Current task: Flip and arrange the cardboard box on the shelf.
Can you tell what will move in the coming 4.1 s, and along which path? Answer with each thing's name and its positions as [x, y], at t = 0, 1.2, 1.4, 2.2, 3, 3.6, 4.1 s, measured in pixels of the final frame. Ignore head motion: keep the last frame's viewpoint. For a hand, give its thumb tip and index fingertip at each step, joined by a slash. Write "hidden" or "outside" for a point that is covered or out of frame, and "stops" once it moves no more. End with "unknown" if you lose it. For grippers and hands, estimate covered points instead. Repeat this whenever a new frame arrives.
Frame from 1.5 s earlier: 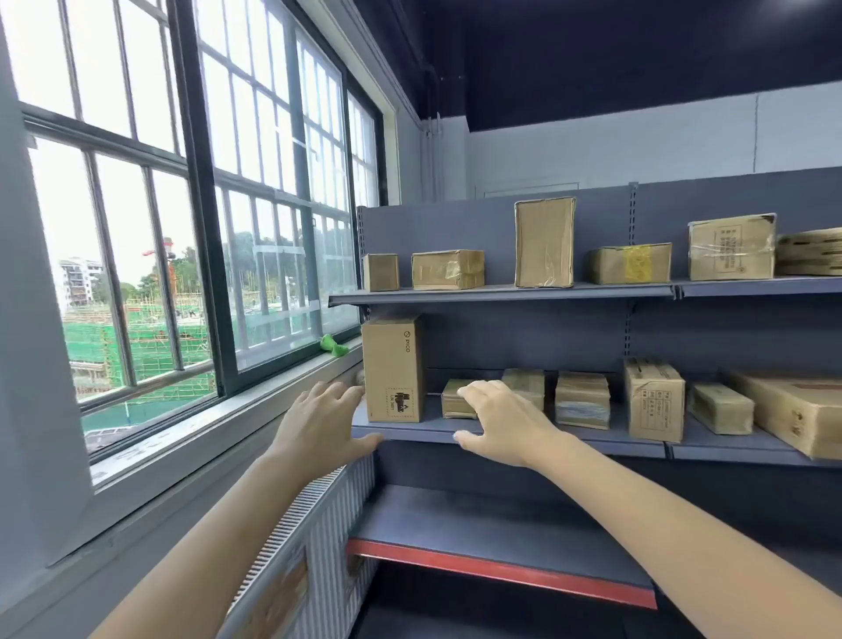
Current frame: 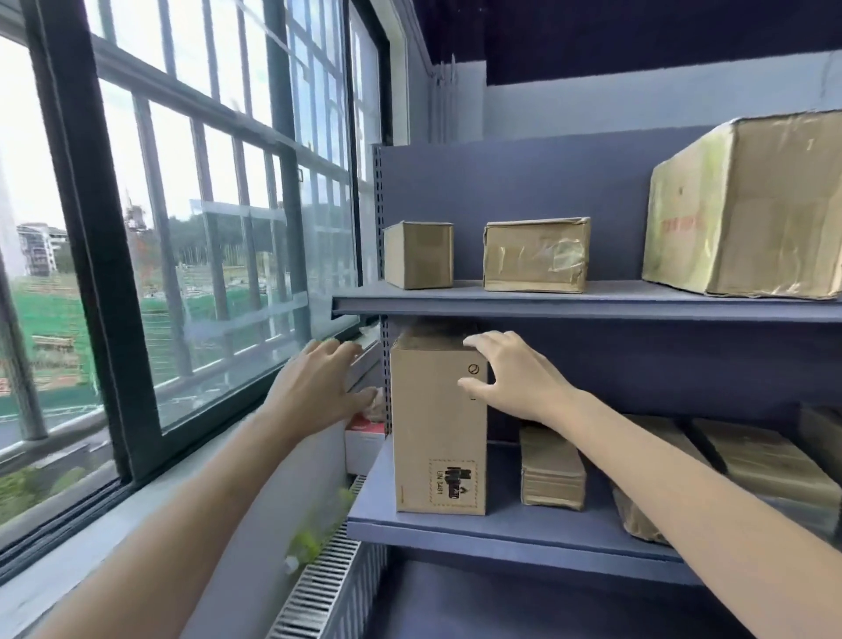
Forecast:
small cardboard box with white and yellow label: [418, 254] [418, 254] [419, 256] [406, 254] [388, 254] [386, 236] [388, 244]
left hand: [376, 385]/[358, 344] [402, 251]/[388, 224] [410, 259]/[389, 224] [396, 262]/[391, 241] [416, 263]/[345, 210] [332, 231]/[355, 226] [330, 211]/[377, 227]
right hand: [458, 375]/[461, 332] [439, 254]/[453, 247] [440, 255]/[454, 255] [419, 263]/[429, 240] [436, 284]/[415, 250] [408, 268]/[449, 208] [421, 266]/[449, 214]

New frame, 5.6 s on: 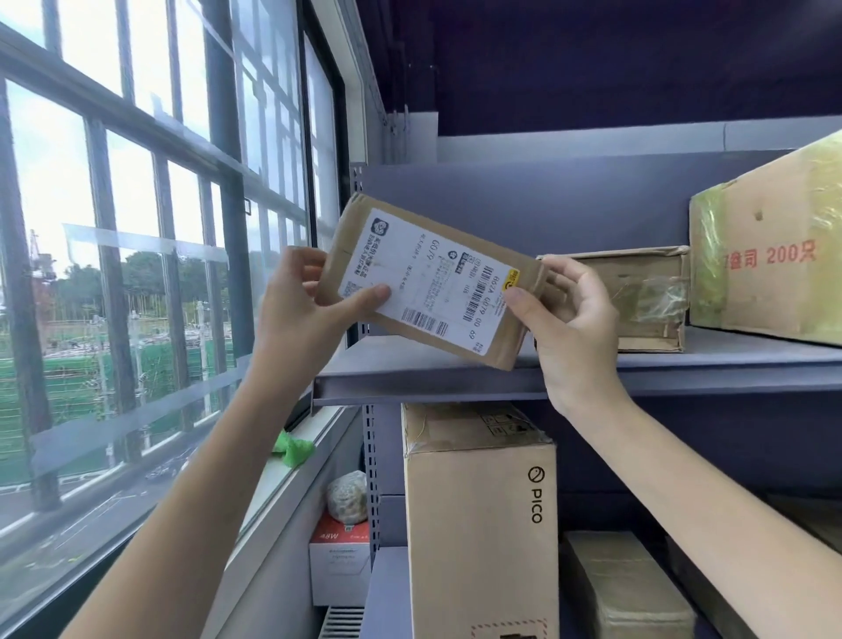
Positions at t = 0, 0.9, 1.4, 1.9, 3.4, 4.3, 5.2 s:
small cardboard box with white and yellow label: [432, 282] [423, 315] [438, 314] [387, 317] stops
medium cardboard box with slanted red-cornered label: [629, 298] [629, 298] [629, 298] [629, 298] [752, 221] [769, 234] [693, 273]
left hand: [384, 285]/[334, 256] [379, 335]/[349, 267] [389, 332]/[368, 273] [534, 282]/[527, 228] [690, 266]/[638, 161] [637, 243]/[610, 186] [649, 321]/[596, 232]
right hand: [503, 290]/[537, 258] [479, 315]/[476, 261] [489, 318]/[488, 262] [660, 279]/[662, 235] [761, 266]/[814, 177] [841, 261]/outside [724, 335]/[805, 226]

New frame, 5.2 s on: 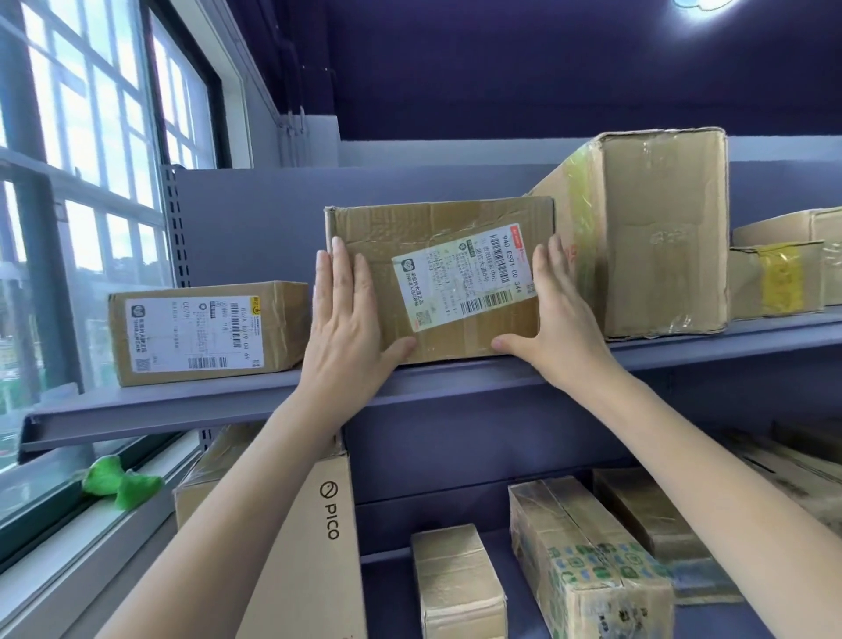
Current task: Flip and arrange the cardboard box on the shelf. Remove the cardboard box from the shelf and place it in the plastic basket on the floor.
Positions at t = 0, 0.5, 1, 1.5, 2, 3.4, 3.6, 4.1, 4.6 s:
medium cardboard box with slanted red-cornered label: [443, 279] [424, 284] [421, 284] [427, 292] stops
large cardboard box with green tape and handwriting: [642, 233] [642, 233] [642, 233] [642, 233] [580, 248] [586, 243] [587, 241] [550, 227] [543, 170]
left hand: [414, 327]/[351, 242] [401, 325]/[358, 259] [391, 316]/[362, 262] [478, 324]/[471, 268] [627, 284]/[591, 223] [714, 147]/[702, 85] [741, 122]/[733, 56] [730, 149]/[689, 102] [685, 163]/[613, 162]
right hand: [487, 336]/[538, 234] [470, 318]/[498, 249] [477, 309]/[502, 249] [564, 322]/[562, 280] [742, 312]/[746, 279] [824, 276]/[809, 244] [818, 277]/[803, 240] [832, 287]/[746, 286] outside/[810, 235]

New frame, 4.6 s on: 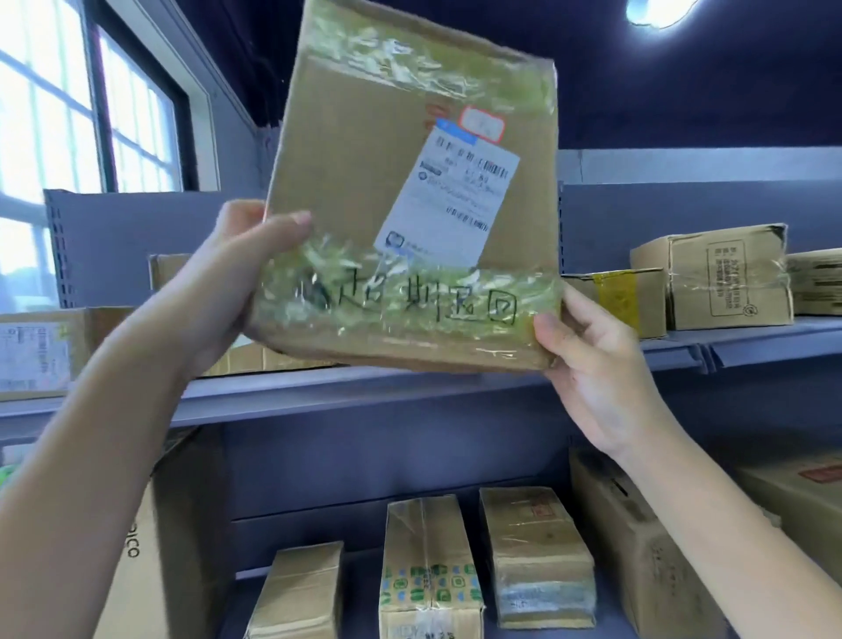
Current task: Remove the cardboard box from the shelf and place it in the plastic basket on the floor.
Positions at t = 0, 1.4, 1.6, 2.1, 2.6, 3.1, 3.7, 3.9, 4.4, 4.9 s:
large cardboard box with green tape and handwriting: [412, 195] [687, 294] outside hidden hidden outside outside outside outside outside
left hand: [313, 219]/[298, 211] [571, 308]/[555, 280] [799, 387]/[768, 340] unknown
right hand: [535, 317]/[519, 276] outside outside unknown

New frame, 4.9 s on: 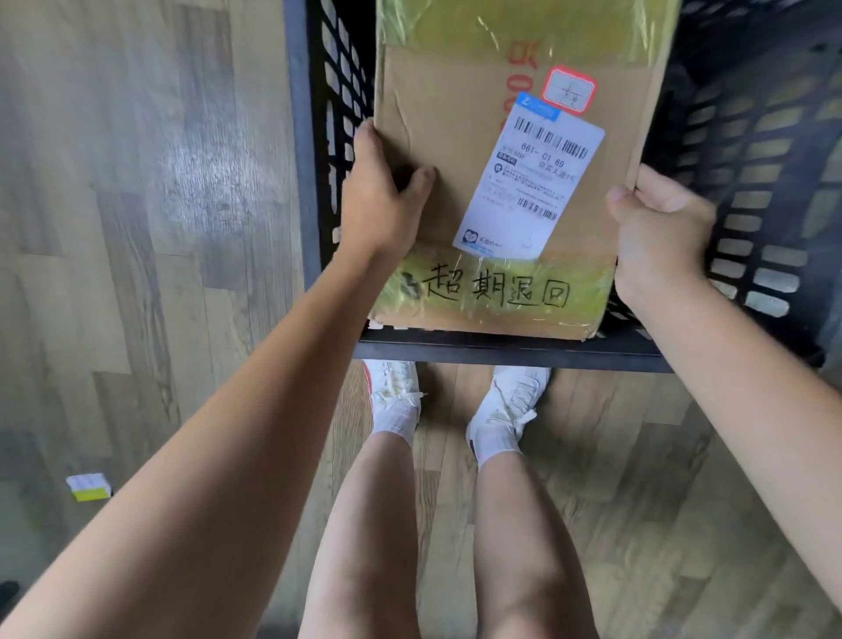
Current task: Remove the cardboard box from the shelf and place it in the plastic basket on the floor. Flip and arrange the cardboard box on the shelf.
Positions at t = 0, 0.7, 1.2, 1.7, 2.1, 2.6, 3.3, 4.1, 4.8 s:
large cardboard box with green tape and handwriting: [510, 155] [495, 160] [469, 150] [473, 146] [473, 146] hidden hidden hidden hidden
left hand: [422, 164]/[385, 125] [411, 173]/[393, 137] [433, 217]/[406, 155] [459, 198]/[442, 134] unknown
right hand: [608, 199]/[610, 168] [569, 201]/[573, 177] [549, 193]/[555, 168] [578, 178]/[604, 125] unknown

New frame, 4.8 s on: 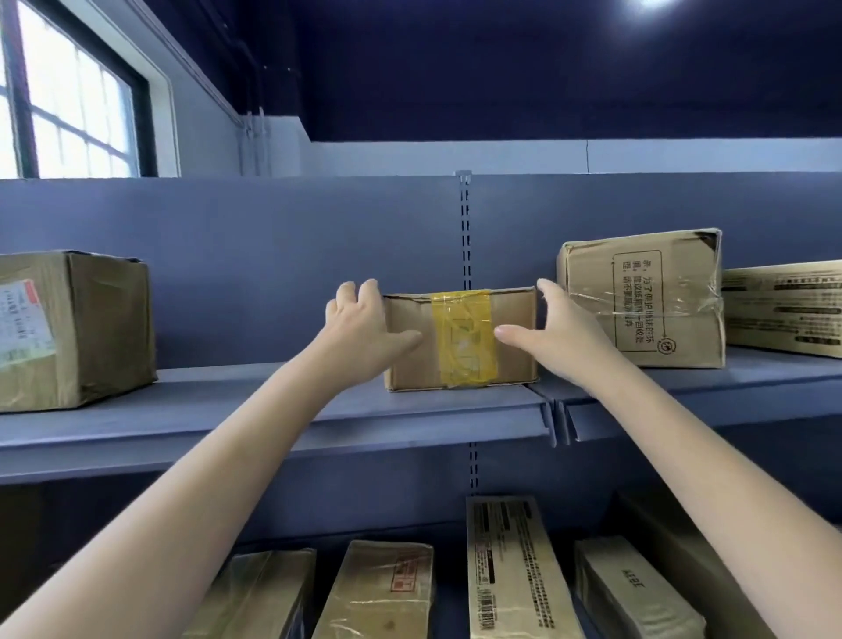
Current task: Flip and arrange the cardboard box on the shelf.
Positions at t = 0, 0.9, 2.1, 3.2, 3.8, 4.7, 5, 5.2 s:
cardboard box with yellow tape stripe: [460, 339] [347, 295] [281, 305] [249, 316] [260, 314] stops
left hand: [415, 331]/[382, 295] [304, 391]/[231, 208] [194, 293]/[133, 222] [181, 356]/[153, 294] [250, 359]/[212, 285] [294, 471]/[286, 369] [340, 477]/[322, 370] [434, 431]/[406, 320]
right hand: [496, 324]/[535, 271] [395, 273]/[450, 215] [402, 312]/[389, 304] [323, 366]/[386, 278] [376, 367]/[420, 299] [445, 427]/[459, 351] [556, 416]/[557, 328] [639, 417]/[625, 323]

